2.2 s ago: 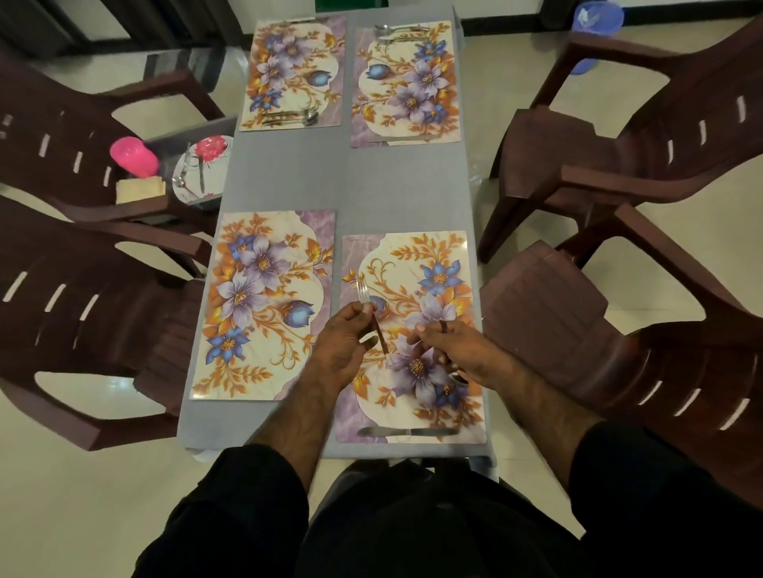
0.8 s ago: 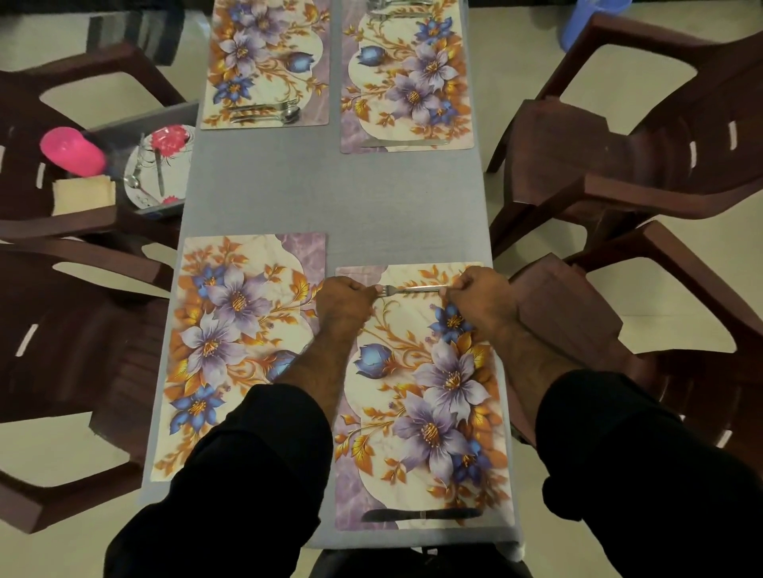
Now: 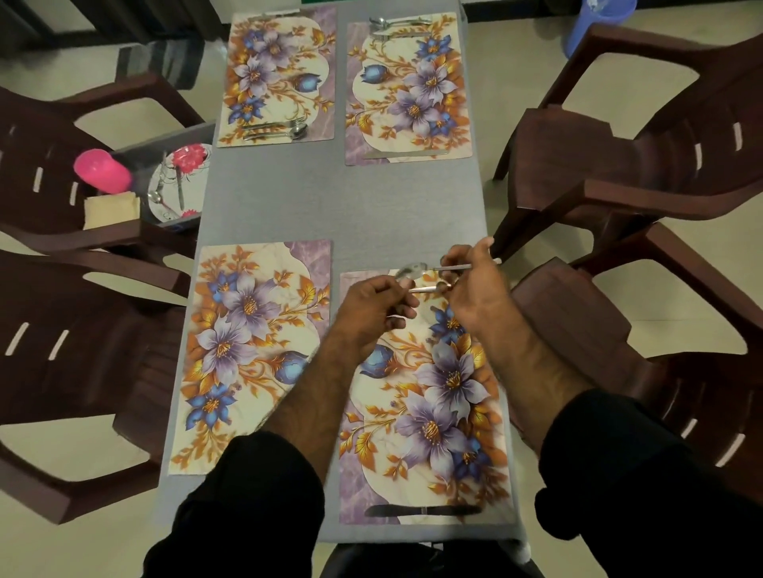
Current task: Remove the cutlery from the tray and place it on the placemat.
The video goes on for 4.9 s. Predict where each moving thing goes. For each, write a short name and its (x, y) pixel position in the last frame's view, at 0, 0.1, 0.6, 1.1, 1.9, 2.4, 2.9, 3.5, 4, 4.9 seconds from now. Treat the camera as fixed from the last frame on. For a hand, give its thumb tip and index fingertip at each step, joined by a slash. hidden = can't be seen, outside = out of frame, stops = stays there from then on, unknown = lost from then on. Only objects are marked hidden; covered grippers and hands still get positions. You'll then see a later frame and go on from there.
steel spoon: (436, 268) (425, 268) (413, 262) (405, 273) (407, 276) (407, 276) (407, 276) hidden hidden hidden
left hand: (407, 287)/(412, 295) (396, 279)/(402, 282) (367, 263)/(375, 265) (368, 269)/(371, 266) (346, 285)/(339, 294) (300, 435)/(290, 433) outside outside outside outside
right hand: (484, 237)/(450, 257) (466, 242)/(439, 273) (445, 258)/(441, 260) (437, 276)/(438, 269) (448, 295)/(448, 296) (347, 430)/(356, 430) outside outside outside outside

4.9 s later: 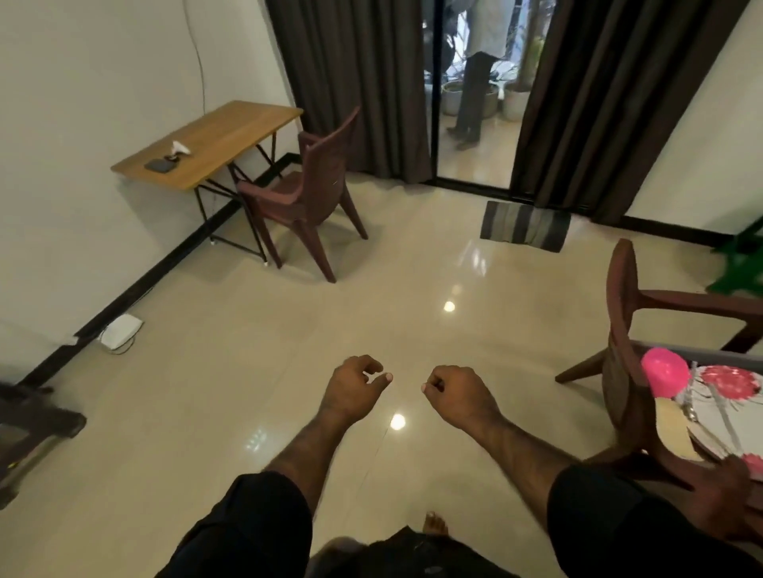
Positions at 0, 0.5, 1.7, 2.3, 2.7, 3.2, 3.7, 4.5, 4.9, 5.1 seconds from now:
steel table knife: (726, 417) (726, 417) (726, 417) (726, 417) (726, 417) (726, 417) (726, 417) outside outside outside
steel spoon: (699, 422) (699, 422) (699, 422) (699, 422) (699, 422) (699, 422) (699, 422) (718, 431) (712, 415) (722, 400)
left hand: (389, 375)/(381, 373) (457, 245)/(453, 244) (705, 204)/(703, 203) outside outside outside (754, 400)/(754, 401) outside outside outside
right hand: (424, 387)/(434, 394) (481, 258)/(485, 265) (717, 220)/(720, 229) (759, 298)/(749, 305) (762, 318)/(762, 310) (732, 382)/(717, 391) (705, 389)/(695, 413) (711, 415)/(709, 430) (709, 400)/(706, 403) (719, 385)/(719, 381)

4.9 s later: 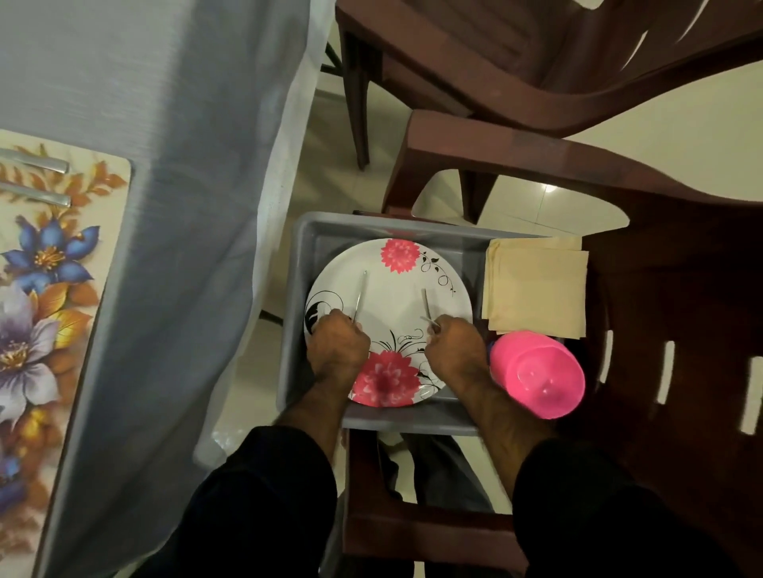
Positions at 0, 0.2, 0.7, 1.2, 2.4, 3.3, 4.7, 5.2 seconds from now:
steel table knife: (359, 304) (352, 326) (324, 379) outside outside outside outside outside
steel spoon: (430, 318) (433, 337) (459, 421) outside outside outside outside outside
steel fork: hidden hidden (469, 363) outside outside outside outside outside
left hand: (356, 328)/(348, 329) (350, 364)/(351, 360) (303, 456)/(327, 444) outside outside outside outside outside
right hand: (434, 340)/(434, 337) (433, 362)/(431, 368) (449, 429)/(453, 441) outside outside outside outside outside

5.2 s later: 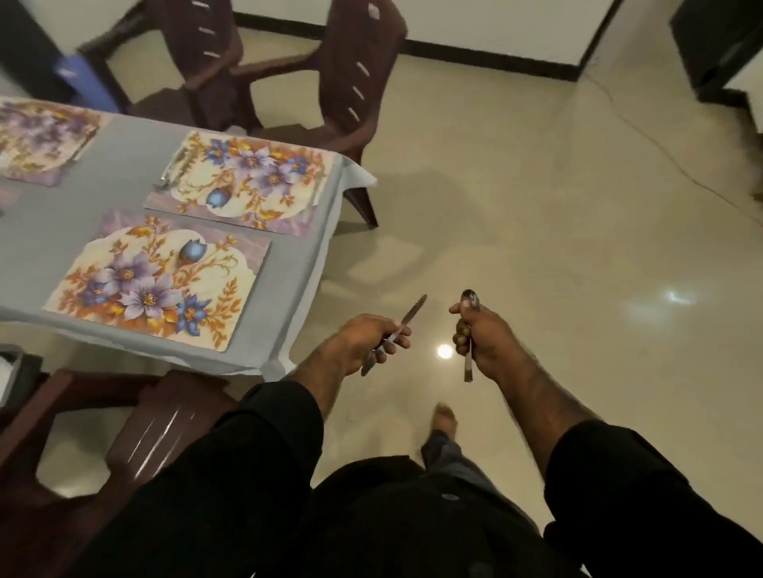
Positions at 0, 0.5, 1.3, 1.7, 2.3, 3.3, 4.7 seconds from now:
steel table knife: (396, 334) (321, 260) (164, 233) (134, 220) (110, 262) (80, 257) (77, 263)
steel spoon: (470, 327) (348, 223) (186, 187) (152, 201) (125, 223) (96, 214) (168, 222)
steel fork: (469, 350) (362, 224) (199, 177) (160, 190) hidden (77, 201) (208, 178)
left hand: (395, 327)/(405, 338) (321, 270)/(323, 266) (164, 278)/(166, 276) (163, 252)/(177, 250) (96, 279)/(96, 278) (60, 288)/(54, 300) (179, 253)/(182, 248)
right hand: (464, 302)/(452, 315) (332, 237)/(334, 238) (177, 207)/(171, 210) (133, 218)/(135, 228) (133, 242)/(130, 240) (92, 226)/(104, 220) (177, 215)/(173, 205)

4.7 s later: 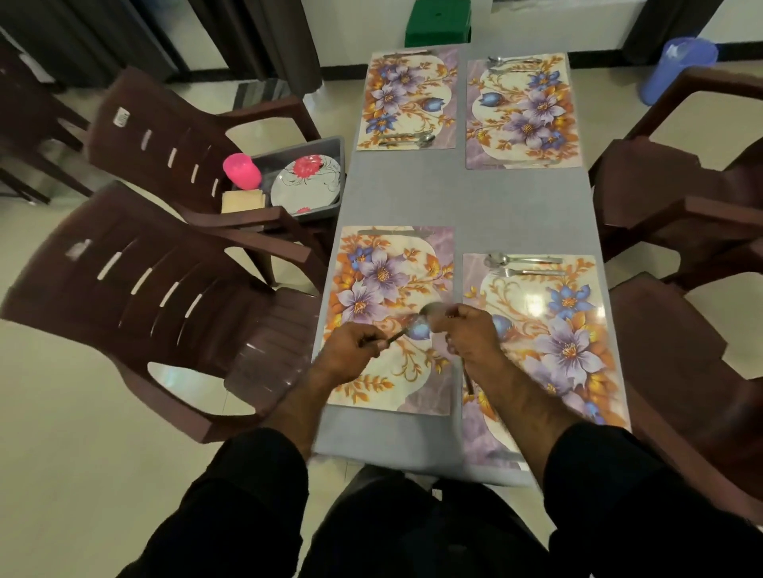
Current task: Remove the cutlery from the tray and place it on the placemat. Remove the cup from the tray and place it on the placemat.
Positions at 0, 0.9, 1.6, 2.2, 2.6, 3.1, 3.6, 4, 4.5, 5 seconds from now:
steel spoon: (409, 328) (385, 400) (379, 401) stops
steel fork: (465, 367) hidden (380, 330) (386, 380) (380, 385) stops
left hand: (383, 344)/(388, 347) (355, 395)/(350, 391) (351, 346)/(360, 349) (361, 378)/(360, 380) (359, 372)/(352, 375) (311, 364)/(302, 375) (187, 443)/(175, 455) (41, 528)/(26, 546) outside outside
right hand: (430, 325)/(436, 320) (412, 407)/(429, 419) (412, 293)/(385, 300) (419, 382)/(413, 381) (411, 372)/(415, 376) (374, 308)/(381, 318) (224, 416)/(245, 424) (75, 501)/(84, 513) (8, 462)/(20, 462) outside

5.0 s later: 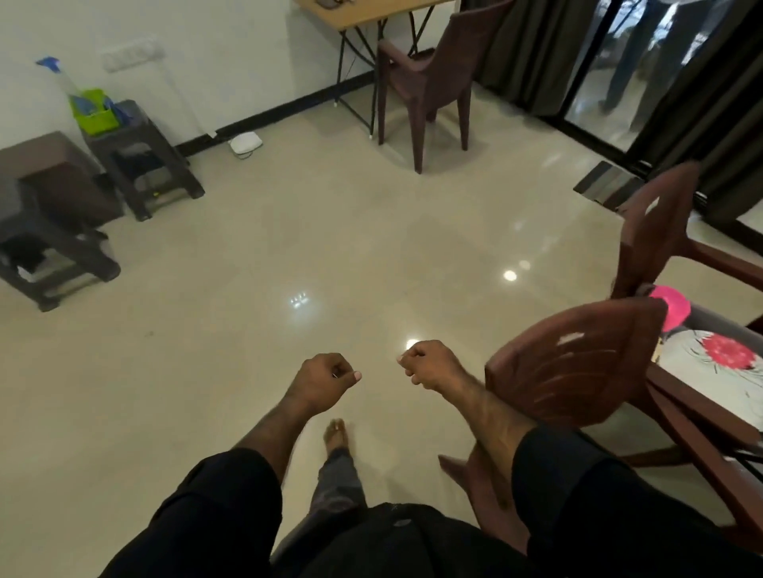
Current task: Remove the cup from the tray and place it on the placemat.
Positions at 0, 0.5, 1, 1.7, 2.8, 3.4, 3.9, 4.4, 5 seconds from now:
left hand: (358, 374)/(349, 381) (409, 231)/(399, 232) (503, 168)/(495, 168) (632, 153)/(630, 150) outside outside outside (737, 298)/(738, 304) (691, 320)/(676, 333)
right hand: (400, 359)/(407, 369) (445, 251)/(446, 259) (531, 180)/(530, 190) (629, 169)/(642, 176) (761, 192)/(759, 210) outside (757, 239)/(739, 248) (679, 287)/(649, 289) (660, 306)/(648, 312)

